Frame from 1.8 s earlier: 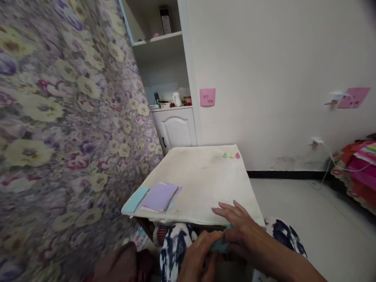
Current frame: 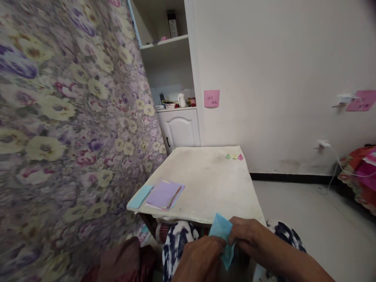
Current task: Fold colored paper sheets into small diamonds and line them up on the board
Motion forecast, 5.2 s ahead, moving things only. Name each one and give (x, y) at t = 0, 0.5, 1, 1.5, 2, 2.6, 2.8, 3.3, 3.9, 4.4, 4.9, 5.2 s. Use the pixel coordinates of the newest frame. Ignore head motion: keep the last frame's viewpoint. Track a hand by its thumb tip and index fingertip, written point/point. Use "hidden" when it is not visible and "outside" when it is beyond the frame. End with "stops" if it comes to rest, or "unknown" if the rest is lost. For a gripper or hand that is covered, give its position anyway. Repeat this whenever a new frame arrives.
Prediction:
light blue paper sheet: (223, 237) (224, 237) (221, 226) (221, 226) (220, 225) (221, 240) (224, 246) (225, 256) (221, 248) (220, 238) stops
left hand: (220, 258)/(229, 259) (220, 243)/(217, 249) (224, 239)/(219, 226) (224, 240)/(227, 252) (214, 235)/(220, 245) (219, 252)/(227, 244) (221, 253)/(230, 241) (220, 255)/(225, 234) (221, 251)/(229, 239) (227, 252)/(230, 245) (226, 251)/(229, 242) (228, 257)/(228, 245)
right hand: (242, 243)/(231, 254) (233, 249)/(238, 251) (227, 234)/(236, 236) (225, 230)/(232, 234) (225, 233)/(229, 235) (230, 255)/(234, 259) (231, 258)/(233, 264) (226, 262)/(221, 266) (226, 261)/(223, 268) (227, 246)/(230, 244) (224, 240)/(225, 222) (222, 239)/(224, 230)

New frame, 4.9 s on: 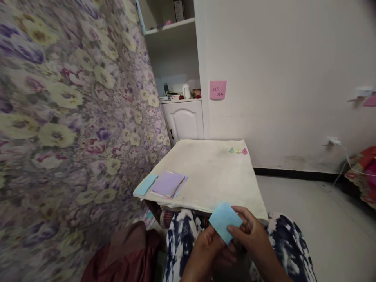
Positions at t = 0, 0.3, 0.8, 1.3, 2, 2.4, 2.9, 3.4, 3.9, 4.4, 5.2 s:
light blue paper sheet: (225, 222) (225, 222) (226, 219) (226, 222) (225, 222) (227, 223) (230, 213) (225, 188) (227, 181) stops
left hand: (230, 237)/(232, 229) (231, 242)/(231, 232) (232, 239)/(230, 243) (234, 240)/(234, 243) (232, 241)/(234, 239) (229, 242)/(231, 244) (224, 214)/(221, 204) (222, 189)/(221, 190) (218, 177)/(223, 183) (223, 185)/(223, 184) (222, 183)/(224, 183)
right hand: (228, 226)/(229, 211) (226, 226)/(228, 218) (228, 223)/(230, 220) (229, 223)/(233, 228) (235, 228)/(231, 221) (234, 235)/(233, 233) (231, 218)/(230, 217) (226, 191)/(224, 189) (228, 180)/(227, 181) (229, 183)/(228, 183) (229, 183)/(230, 182)

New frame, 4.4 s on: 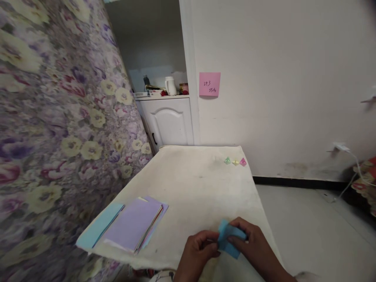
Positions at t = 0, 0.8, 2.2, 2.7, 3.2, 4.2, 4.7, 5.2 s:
left hand: (222, 245)/(222, 238) (220, 246)/(223, 238) (217, 241)/(214, 230) (224, 240)/(222, 237) (228, 239)/(229, 241) (232, 249)/(229, 250) (234, 251)/(232, 254) (235, 253)/(233, 257)
right hand: (232, 237)/(229, 236) (231, 240)/(232, 234) (228, 239)/(225, 220) (227, 236)/(235, 242) (227, 230)/(235, 238) (236, 227)/(238, 224) (233, 229)/(237, 234) (233, 227)/(237, 235)

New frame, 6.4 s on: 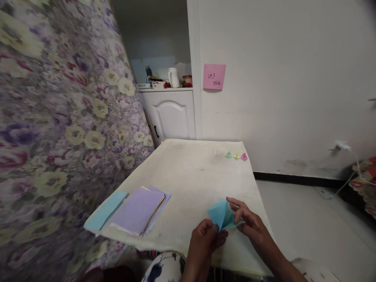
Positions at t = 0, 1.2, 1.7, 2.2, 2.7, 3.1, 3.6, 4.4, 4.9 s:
light blue paper sheet: (222, 215) (216, 222) (216, 214) (217, 219) (225, 224) (228, 225) (229, 226) (225, 224) (225, 224)
left hand: (219, 223)/(218, 230) (215, 228)/(213, 216) (213, 225)/(211, 227) (214, 226)/(210, 226) (221, 228)/(216, 215) (228, 234)/(227, 245) (226, 235)/(226, 246) (214, 221)/(226, 234) (213, 221)/(229, 234)
right hand: (237, 223)/(238, 226) (223, 227)/(218, 228) (225, 225)/(220, 212) (224, 224)/(221, 210) (224, 220)/(225, 215) (226, 217)/(228, 211) (230, 209)/(229, 209) (228, 213)/(226, 207) (228, 219)/(224, 203)

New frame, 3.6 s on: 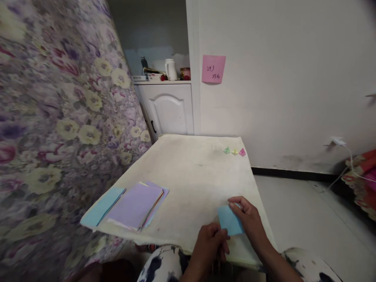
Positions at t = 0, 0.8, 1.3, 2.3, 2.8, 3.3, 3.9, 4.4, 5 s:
light blue paper sheet: (230, 220) (226, 218) (226, 218) (228, 218) (228, 218) (216, 208) (218, 211) (218, 213) (221, 219)
left hand: (228, 228)/(228, 239) (216, 215)/(227, 227) (215, 215)/(230, 228) (215, 218)/(233, 229) (219, 219)/(233, 224) (216, 221)/(216, 222) (213, 216)/(214, 216) (214, 216)/(216, 206) (226, 232)/(213, 202)
right hand: (231, 204)/(230, 203) (230, 207)/(227, 201) (230, 213)/(226, 198) (232, 215)/(228, 194) (231, 216)/(228, 194) (228, 219)/(224, 199) (228, 222)/(230, 222) (231, 229)/(217, 220) (233, 224)/(218, 215)

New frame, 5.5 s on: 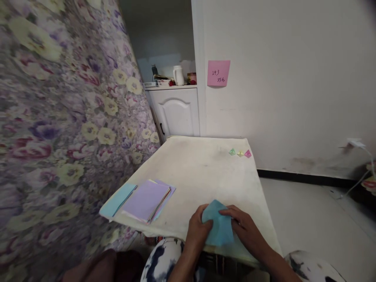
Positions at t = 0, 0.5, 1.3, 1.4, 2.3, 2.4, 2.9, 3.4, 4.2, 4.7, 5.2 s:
light blue paper sheet: (218, 223) (218, 217) (213, 222) (213, 222) (221, 236) (221, 236) (223, 227) (222, 226) (220, 223) (220, 225) (220, 227)
left hand: (211, 224)/(213, 207) (209, 215)/(208, 208) (219, 260)/(219, 231) (213, 252)/(219, 232) (205, 250)/(213, 243) (205, 251)/(214, 241) (209, 234)/(212, 237) (205, 227)/(204, 215) (228, 256)/(234, 232) (206, 266)/(215, 237) (211, 267)/(216, 244)
right hand: (231, 218)/(219, 214) (234, 220)/(228, 211) (232, 233)/(227, 230) (235, 232)/(230, 229) (248, 242)/(234, 238) (244, 244)/(231, 241) (240, 236)/(241, 243) (242, 228)/(246, 234) (232, 251)/(224, 229) (241, 271)/(234, 235) (239, 227)/(234, 211)

